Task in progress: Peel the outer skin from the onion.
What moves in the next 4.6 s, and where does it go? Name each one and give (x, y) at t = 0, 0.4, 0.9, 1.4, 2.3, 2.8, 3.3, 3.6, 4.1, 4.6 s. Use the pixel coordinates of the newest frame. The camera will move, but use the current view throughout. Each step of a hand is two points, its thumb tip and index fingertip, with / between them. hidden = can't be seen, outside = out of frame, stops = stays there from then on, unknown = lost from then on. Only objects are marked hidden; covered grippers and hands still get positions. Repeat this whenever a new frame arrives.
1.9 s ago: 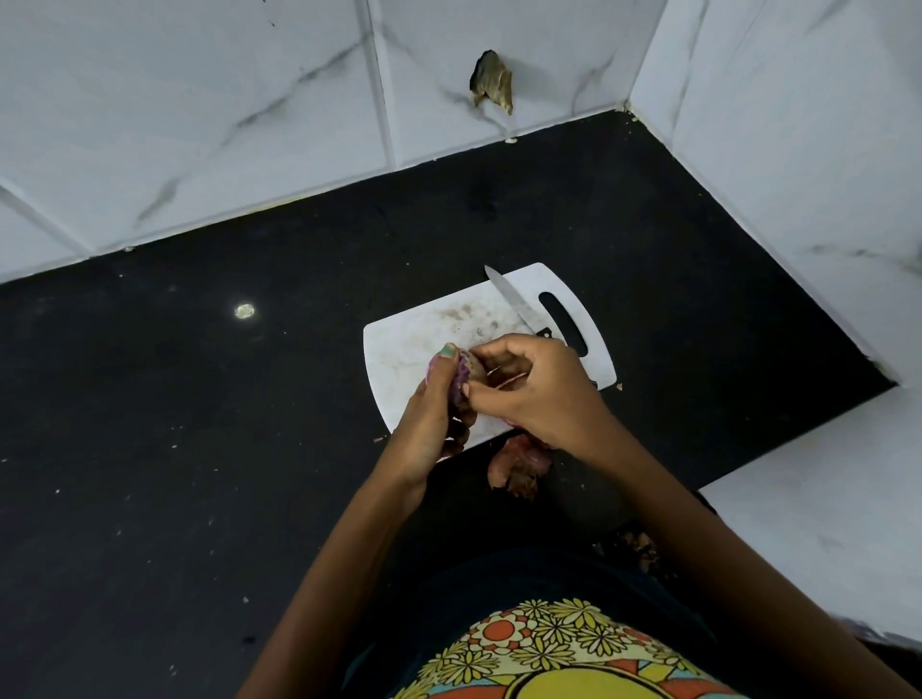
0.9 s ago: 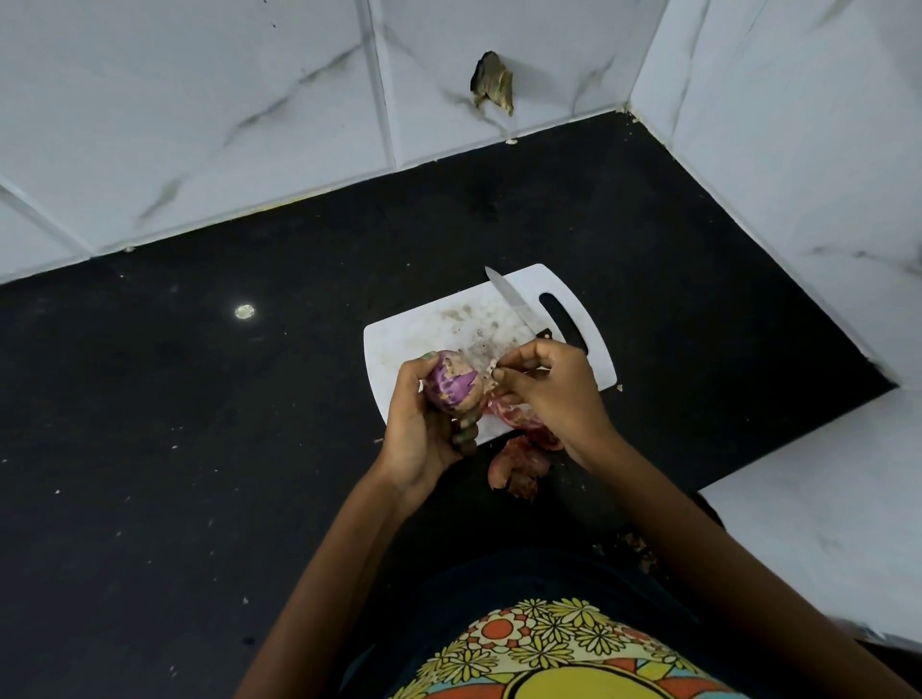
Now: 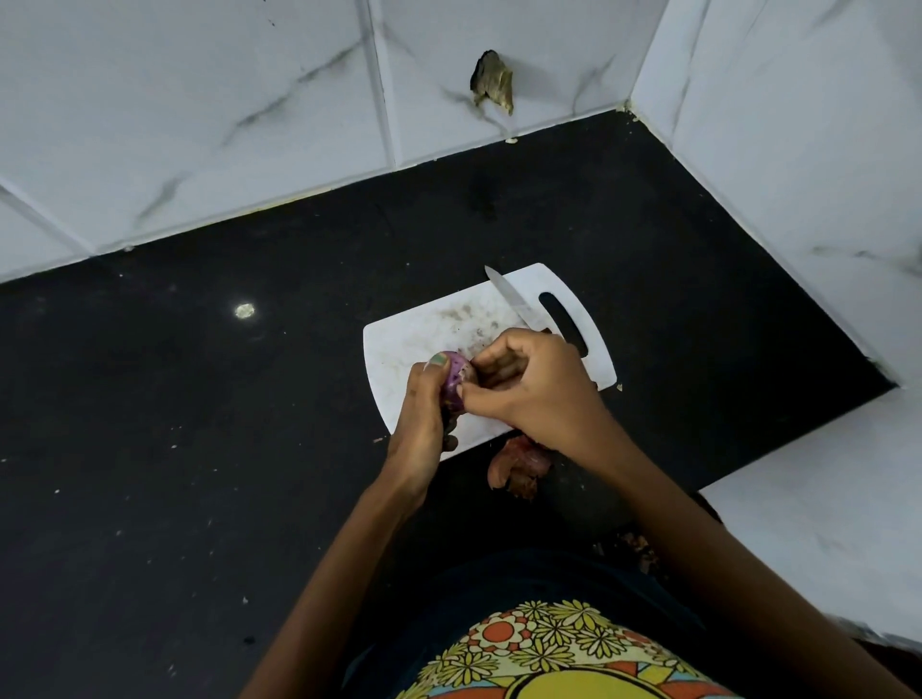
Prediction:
red onion: (457, 382) (452, 386) (436, 382) (444, 373) (445, 383) (454, 376) (450, 375) (437, 384) (442, 390) (432, 393)
left hand: (443, 356)/(462, 389) (437, 361)/(464, 394) (416, 360)/(466, 391) (424, 344)/(491, 379) (421, 346)/(480, 383) (433, 352)/(483, 373) (428, 350)/(482, 368) (418, 350)/(462, 379) (430, 368)/(473, 362) (417, 366)/(462, 378)
right hand: (456, 387)/(468, 370) (466, 372)/(474, 366) (500, 374)/(501, 365) (458, 374)/(459, 345) (506, 371)/(497, 349) (460, 377)/(469, 357) (469, 369)/(468, 350) (491, 370)/(488, 354) (515, 378)/(501, 369) (464, 370)/(451, 353)

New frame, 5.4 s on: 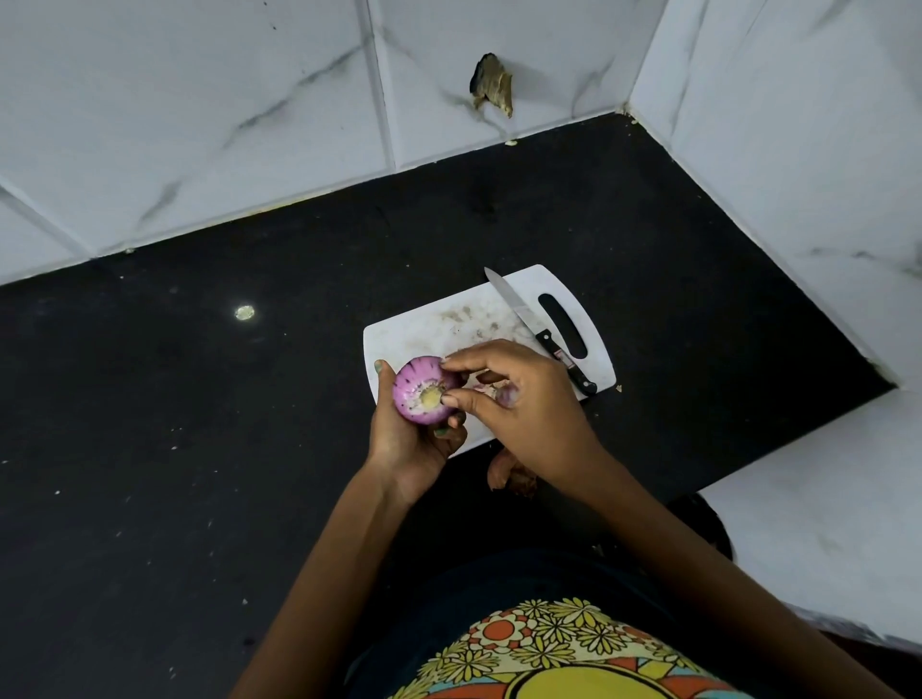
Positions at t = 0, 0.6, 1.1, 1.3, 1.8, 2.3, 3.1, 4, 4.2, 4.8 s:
red onion: (425, 391) (427, 387) (427, 388) (445, 391) (463, 382) (456, 369) (476, 387) (456, 388) (457, 389) (458, 376)
left hand: (389, 356)/(450, 371) (389, 355)/(452, 369) (392, 355)/(453, 371) (421, 344)/(455, 360) (437, 347)/(454, 335) (480, 350)/(472, 339) (468, 348)/(484, 348) (419, 337)/(478, 354) (417, 333)/(479, 359) (418, 324)/(479, 353)
right hand: (445, 395)/(444, 357) (454, 381)/(451, 363) (474, 371)/(490, 364) (487, 369)/(486, 371) (455, 421)/(466, 349) (456, 406)/(471, 348) (474, 422)/(479, 362) (481, 379)/(468, 358) (477, 384)/(473, 370) (482, 378)/(482, 379)

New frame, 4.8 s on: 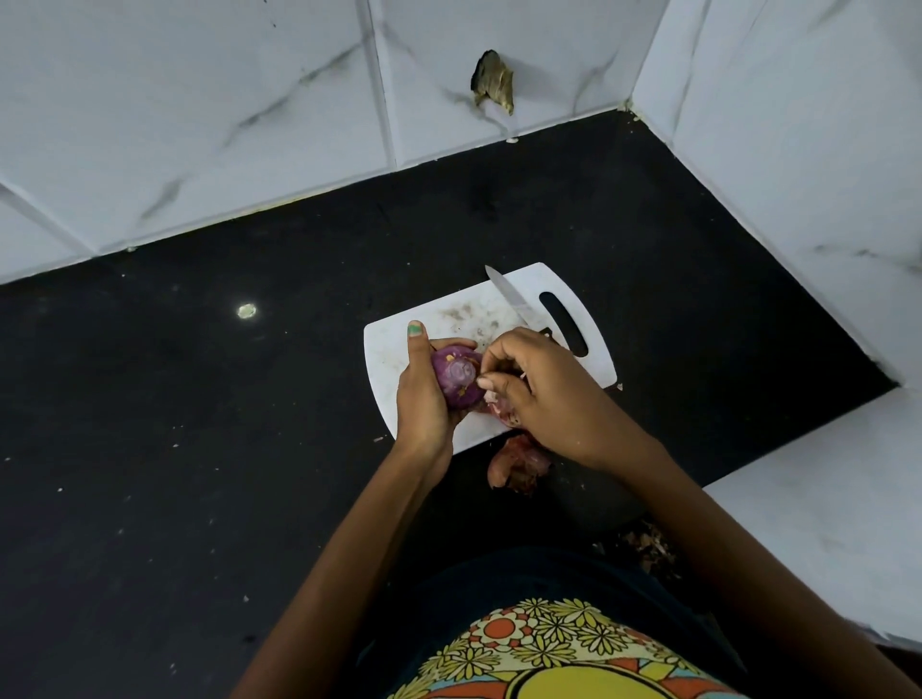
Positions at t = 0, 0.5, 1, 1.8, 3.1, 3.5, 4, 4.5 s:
red onion: (458, 375) (454, 370) (453, 375) (434, 352) (457, 373) (457, 377) (455, 387) (455, 393)
left hand: (417, 323)/(478, 351) (413, 316)/(474, 345) (411, 323)/(473, 350) (387, 325)/(451, 351) (418, 316)/(473, 346) (412, 321)/(475, 348) (409, 307)/(475, 367) (421, 303)/(483, 380)
right hand: (481, 377)/(481, 377) (478, 363)/(472, 347) (474, 366)/(474, 367) (447, 378)/(445, 378) (512, 313)/(505, 343) (521, 369)/(512, 364) (482, 376)/(466, 354) (476, 388)/(474, 380)

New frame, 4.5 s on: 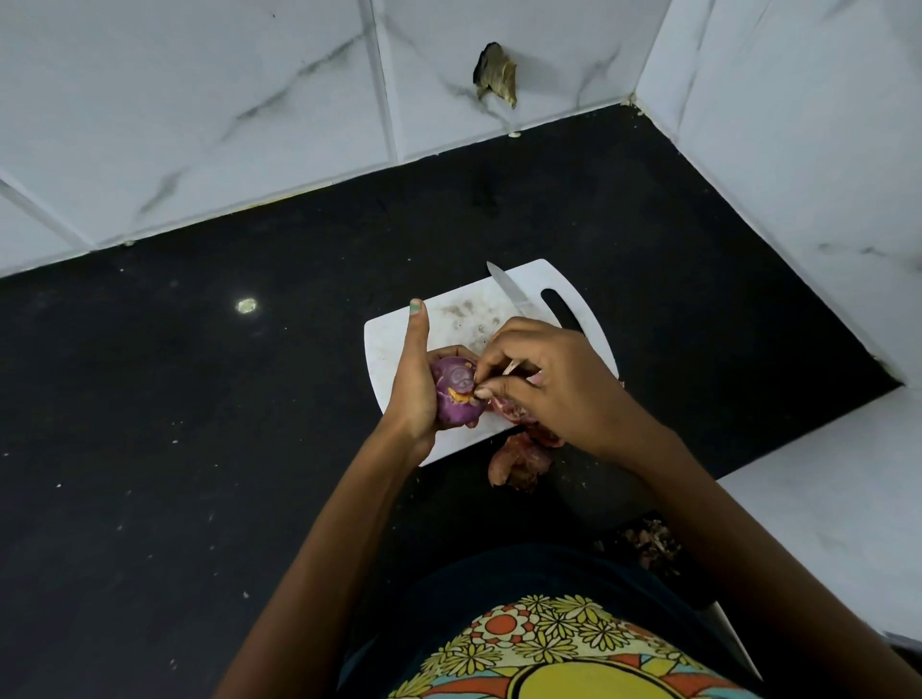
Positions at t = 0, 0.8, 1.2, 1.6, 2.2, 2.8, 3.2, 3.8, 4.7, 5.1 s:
red onion: (457, 391) (446, 359) (441, 370) (441, 369) (443, 370) (433, 366) (440, 368) (464, 359) (496, 360) (518, 292)
left hand: (423, 300)/(485, 378) (384, 304)/(473, 352) (380, 311)/(459, 341) (380, 307)/(459, 343) (381, 317)/(459, 348) (360, 325)/(440, 341) (370, 321)/(453, 337) (392, 309)/(474, 319) (478, 308)/(479, 320) (456, 350)/(460, 346)
right hand: (477, 386)/(476, 378) (443, 409)/(446, 404) (497, 367)/(496, 373) (467, 364)/(466, 351) (466, 371)/(467, 365) (460, 352)/(457, 352) (490, 374)/(496, 390) (453, 388)/(465, 329) (505, 355)/(481, 353) (508, 302)/(518, 272)

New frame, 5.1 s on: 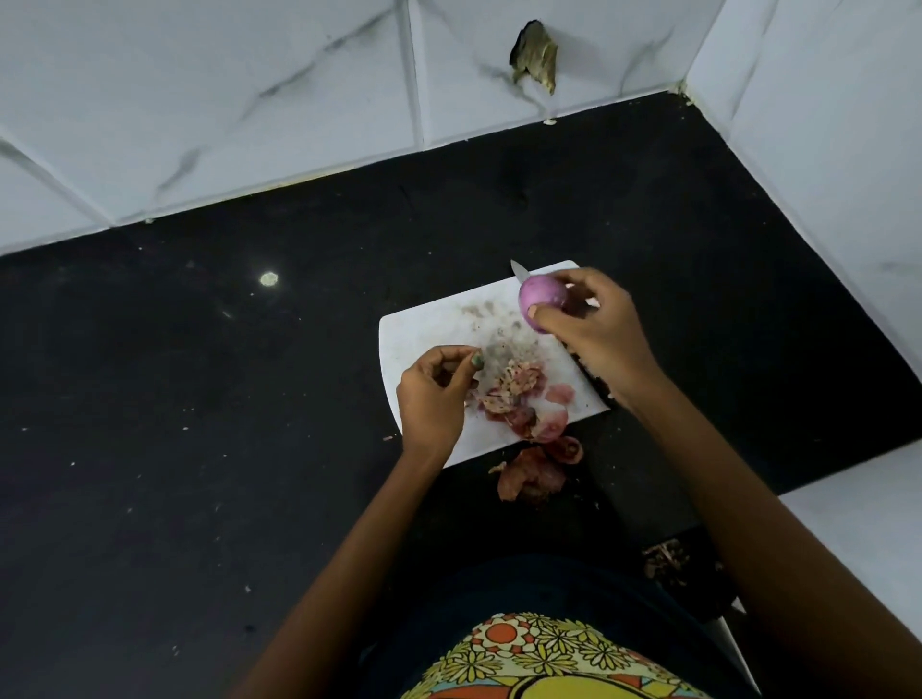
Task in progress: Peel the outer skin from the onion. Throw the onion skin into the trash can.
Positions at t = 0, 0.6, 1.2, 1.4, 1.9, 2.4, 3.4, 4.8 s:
red onion: (543, 301) (497, 301) stops
pile of onion skins: (530, 428) (530, 428) (532, 443) (542, 435) (552, 458) (547, 454) (548, 464) (791, 573)
left hand: (473, 357)/(478, 353) (457, 362)/(471, 345) (502, 364)/(491, 333) (513, 375)/(527, 353) (567, 401)/(564, 368) (497, 416)/(492, 366) (536, 416)/(547, 393) (766, 506)/(786, 538)
right hand: (532, 312)/(544, 280) (482, 317)/(500, 271) (520, 364)/(511, 344) (567, 334)/(545, 324) (595, 376)/(583, 352) (622, 398)/(603, 385) (564, 431)/(536, 414) (815, 576)/(799, 552)

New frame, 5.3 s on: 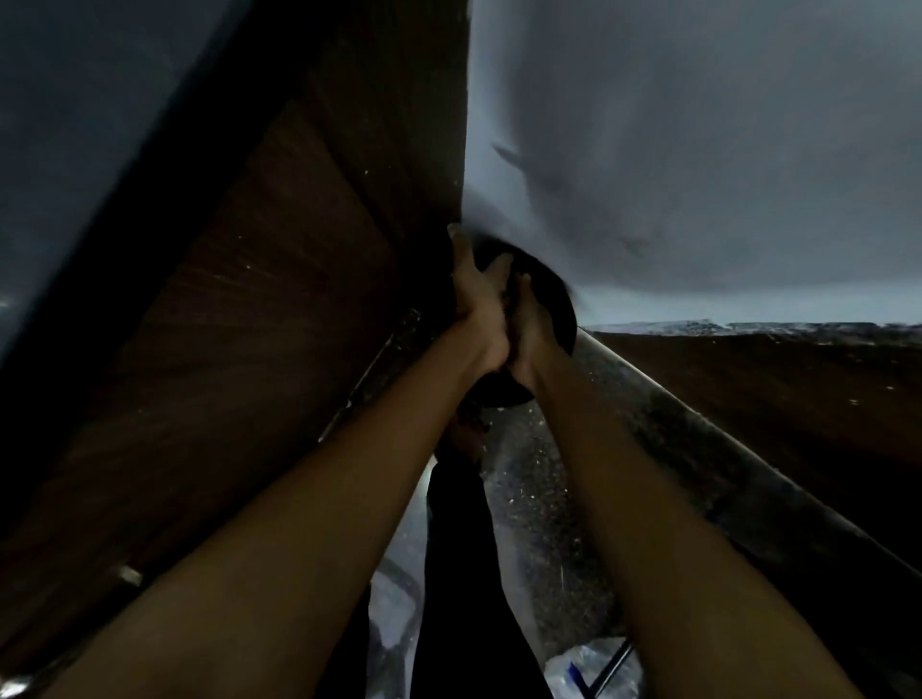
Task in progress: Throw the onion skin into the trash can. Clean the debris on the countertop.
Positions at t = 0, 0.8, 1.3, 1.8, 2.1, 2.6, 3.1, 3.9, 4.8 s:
left hand: (462, 229)/(511, 252) (534, 262)/(533, 258) (380, 91)/outside unknown

